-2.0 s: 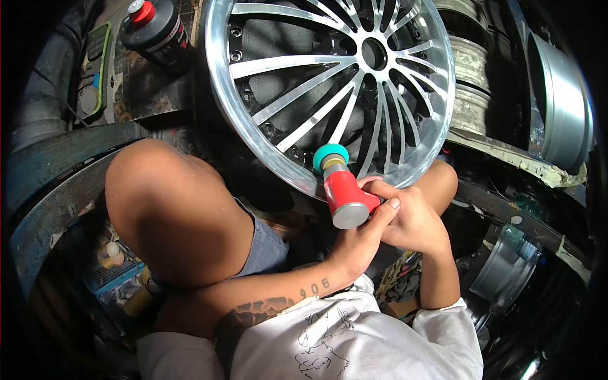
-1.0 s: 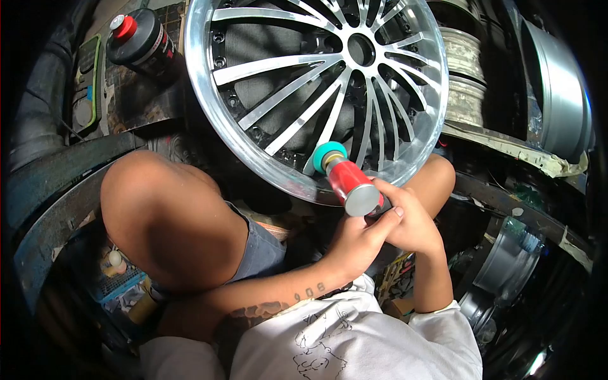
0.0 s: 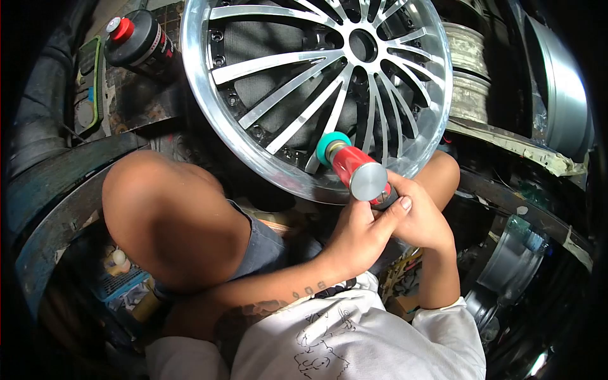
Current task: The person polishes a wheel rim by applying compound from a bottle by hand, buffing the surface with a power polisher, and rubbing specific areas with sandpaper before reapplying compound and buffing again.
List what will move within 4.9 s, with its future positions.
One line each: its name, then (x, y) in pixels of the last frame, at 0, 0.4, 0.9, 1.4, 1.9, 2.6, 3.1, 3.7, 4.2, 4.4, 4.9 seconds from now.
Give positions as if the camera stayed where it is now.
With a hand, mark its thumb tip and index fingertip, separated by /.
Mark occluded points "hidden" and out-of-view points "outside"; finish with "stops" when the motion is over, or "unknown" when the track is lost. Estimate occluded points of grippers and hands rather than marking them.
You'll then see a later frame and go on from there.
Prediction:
red power polisher with teal pad: (359, 171) (361, 169) (356, 172) (352, 178) (348, 180) (351, 178) (357, 178) (355, 178) (362, 179) stops
left hand: (404, 201)/(397, 195) (403, 200)/(398, 197) (401, 203)/(396, 197) (400, 206)/(392, 194) (395, 205)/(389, 191) (396, 206)/(388, 193) (398, 209)/(393, 193) (395, 209)/(388, 196) (401, 212)/(394, 196) stops
right hand: (372, 210)/(368, 183) (370, 213)/(369, 186) (368, 214)/(368, 191) (369, 217)/(368, 195) (364, 219)/(361, 192) (363, 218)/(360, 190) (367, 215)/(365, 188) (363, 218)/(362, 193) (366, 219)/(366, 188) (366, 222)/(366, 191) (373, 219)/(370, 196)

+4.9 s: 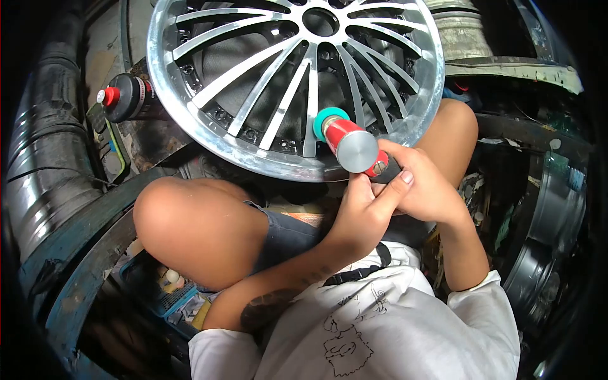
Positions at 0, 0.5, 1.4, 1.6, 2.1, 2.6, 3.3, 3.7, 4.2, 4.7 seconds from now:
red power polisher with teal pad: (353, 146) (346, 129) (350, 109) (350, 117) (350, 114) (356, 126) (343, 148) (346, 129) (348, 110) (344, 147)
left hand: (402, 174)/(393, 161) (398, 153)/(392, 143) (400, 141)/(385, 127) (403, 145)/(390, 131) (398, 140)/(385, 128) (407, 150)/(397, 142) (392, 166)/(381, 144) (396, 149)/(385, 127) (392, 138)/(388, 124) (388, 156)/(386, 140)
right hand: (372, 186)/(366, 163) (364, 171)/(359, 148) (367, 154)/(356, 138) (369, 155)/(358, 141) (366, 154)/(353, 137) (374, 171)/(362, 151) (372, 186)/(359, 156) (374, 172)/(362, 145) (366, 152)/(360, 135) (370, 185)/(361, 162)

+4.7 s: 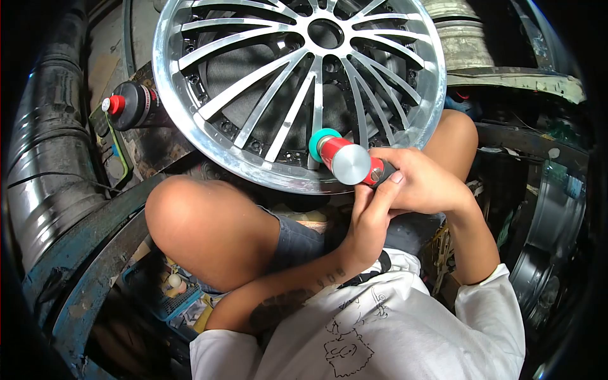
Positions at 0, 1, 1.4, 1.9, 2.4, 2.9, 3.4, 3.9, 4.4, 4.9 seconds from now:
red power polisher with teal pad: (349, 161) (343, 156) (375, 102) (345, 145) (388, 124) (419, 236) (406, 242) stops
left hand: (390, 172)/(388, 154) (396, 173)/(380, 145) (419, 157)/(400, 121) (408, 192)/(382, 149) (427, 192)/(413, 155) (389, 268)/(381, 258) (330, 370)/(334, 342) outside outside (203, 370)/(197, 359)
right hand: (372, 199)/(364, 176) (374, 197)/(359, 165) (386, 151)/(377, 125) (376, 186)/(360, 162) (395, 175)/(392, 135) (418, 252)/(430, 233) (453, 200)/(458, 205) (442, 194)/(453, 208) (457, 186)/(462, 197) (472, 121)/(458, 107)

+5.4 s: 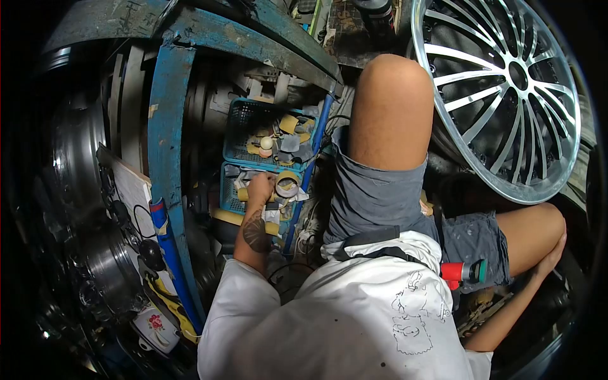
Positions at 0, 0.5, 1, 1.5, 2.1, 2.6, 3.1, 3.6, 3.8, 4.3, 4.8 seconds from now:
small grey and yellow sandpaper piece: hidden (243, 184) (403, 222) (438, 241) (481, 132) (482, 133) (478, 130) (483, 135) (479, 135) (485, 138) (499, 151)
left hand: (273, 181)/(273, 178) (251, 182)/(251, 177) (372, 215)/(384, 213) (433, 241)/(441, 210) (384, 177)/(402, 177) (386, 178)/(403, 178) (387, 183)/(406, 178) (387, 180)/(407, 175) (389, 177)/(404, 178) (390, 178)/(405, 179) (392, 182)/(406, 179)
right hand: (565, 236)/(562, 218) (571, 241)/(565, 234) (408, 230)/(407, 208) (426, 256)/(424, 242) (492, 150)/(483, 128) (492, 150)/(484, 128) (491, 149)/(481, 127) (497, 153)/(486, 131) (494, 154)/(488, 136) (495, 154)/(489, 135) (505, 175)/(502, 148)

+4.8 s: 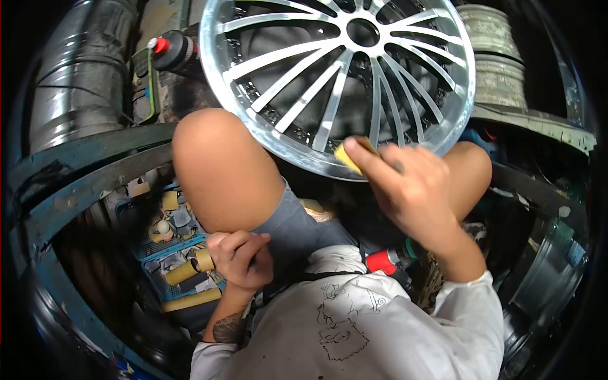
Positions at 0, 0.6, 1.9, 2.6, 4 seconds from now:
small grey and yellow sandpaper piece: (351, 155) (318, 226) hidden hidden hidden
black compound bottle with red cap: (180, 54) (180, 54) (103, 107) (240, 175) (187, 142)
left hand: (256, 243)/(263, 238) (164, 231)/(155, 222) (105, 180)/(143, 107) (163, 239)/(273, 59) (121, 190)/(174, 74)
right hand: (373, 176)/(354, 151) (331, 242)/(322, 217) (329, 298)/(326, 269) (328, 254)/(360, 202) (387, 269)/(319, 218)

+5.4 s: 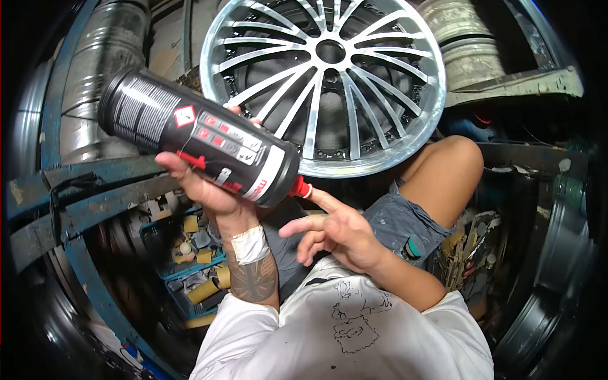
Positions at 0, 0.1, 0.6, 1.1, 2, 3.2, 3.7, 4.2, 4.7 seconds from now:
black compound bottle with red cap: (201, 140) (203, 135) (189, 143) (177, 159) (189, 159) (188, 146) (189, 151) (185, 153) (167, 172)
left hand: (152, 168)/(207, 104) (154, 158)/(202, 100) (139, 175)/(185, 100) (155, 167)/(178, 100) (138, 204)/(173, 107) (135, 182)/(177, 97) (136, 182)/(179, 99) (135, 177)/(176, 97) (153, 165)/(161, 114)
right hand: (325, 220)/(296, 188) (342, 216)/(303, 188) (360, 212)/(322, 186) (353, 129)/(301, 121) (375, 116)/(332, 80) (331, 123)/(320, 92) (344, 130)/(312, 103) (342, 114)/(320, 82) (334, 135)/(321, 109)

